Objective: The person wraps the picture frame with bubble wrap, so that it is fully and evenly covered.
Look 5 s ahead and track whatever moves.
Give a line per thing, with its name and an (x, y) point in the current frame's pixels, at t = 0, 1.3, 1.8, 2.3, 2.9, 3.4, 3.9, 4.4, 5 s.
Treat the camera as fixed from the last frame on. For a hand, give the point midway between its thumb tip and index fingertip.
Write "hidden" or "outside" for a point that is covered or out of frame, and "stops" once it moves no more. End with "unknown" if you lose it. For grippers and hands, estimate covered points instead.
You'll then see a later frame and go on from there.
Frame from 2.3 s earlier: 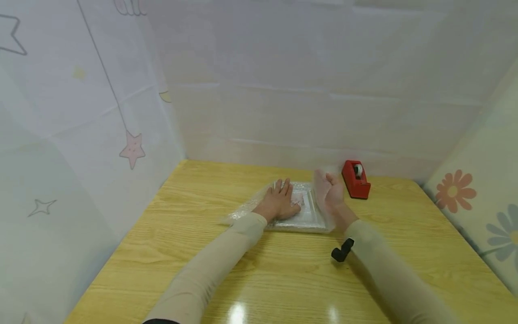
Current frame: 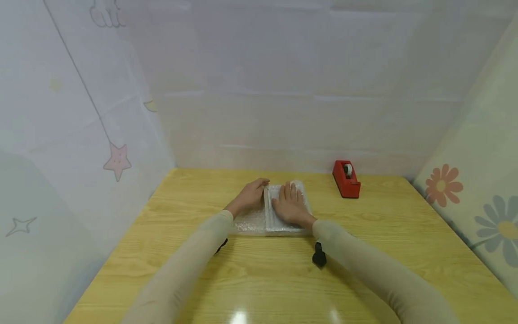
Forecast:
left hand: (261, 182) (264, 192) (265, 191) (263, 190) (238, 198) (235, 205) (238, 200) (236, 203) (238, 206)
right hand: (272, 191) (266, 203) (270, 202) unknown

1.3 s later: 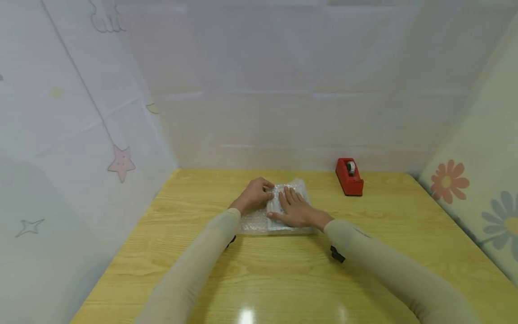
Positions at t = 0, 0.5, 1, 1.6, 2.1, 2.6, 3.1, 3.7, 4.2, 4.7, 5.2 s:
left hand: (267, 191) (267, 190) (265, 190) (240, 198) (238, 205) (240, 200) (238, 203) (240, 205) (250, 197) (253, 194) (253, 193)

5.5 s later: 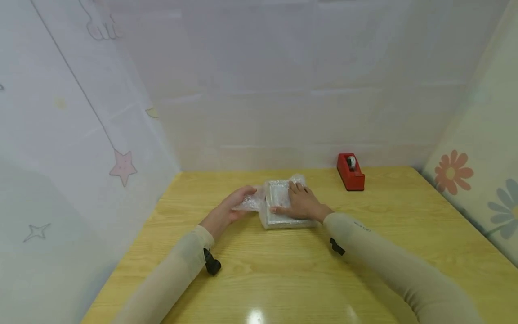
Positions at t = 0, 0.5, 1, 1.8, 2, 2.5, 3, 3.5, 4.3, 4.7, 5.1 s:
clear bubble wrap sheet: (278, 203) (277, 202) (281, 203) (286, 200) (289, 201) stops
left hand: (251, 191) (239, 192) (264, 203) (271, 204) (277, 199) (280, 201) (290, 205) (298, 212) (302, 216) stops
right hand: (275, 197) (278, 195) (278, 198) (276, 198) (278, 196) (283, 191) (285, 184) (285, 185) (283, 184) (293, 182) (324, 171)

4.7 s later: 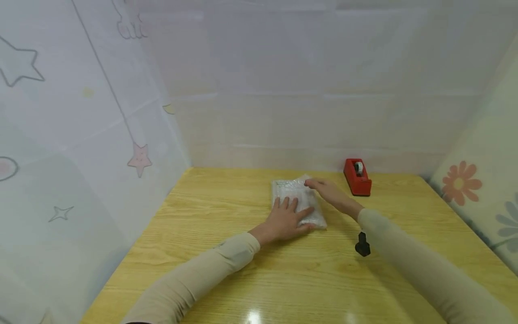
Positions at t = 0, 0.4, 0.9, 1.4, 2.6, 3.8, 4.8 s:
right hand: (300, 182) (331, 174) (360, 176) (359, 178) (361, 176) (359, 186) (358, 192)

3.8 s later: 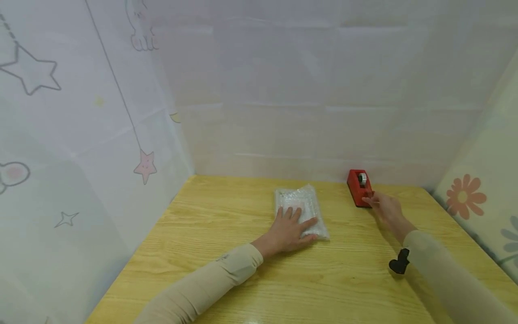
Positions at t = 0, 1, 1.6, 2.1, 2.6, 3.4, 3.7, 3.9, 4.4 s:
strip of clear tape: (367, 194) (371, 198) (371, 200) (369, 208) (346, 197) (295, 202) (293, 206) stops
right hand: (363, 196) (362, 202) (363, 203) (361, 209) (341, 203) (290, 206) (287, 209) stops

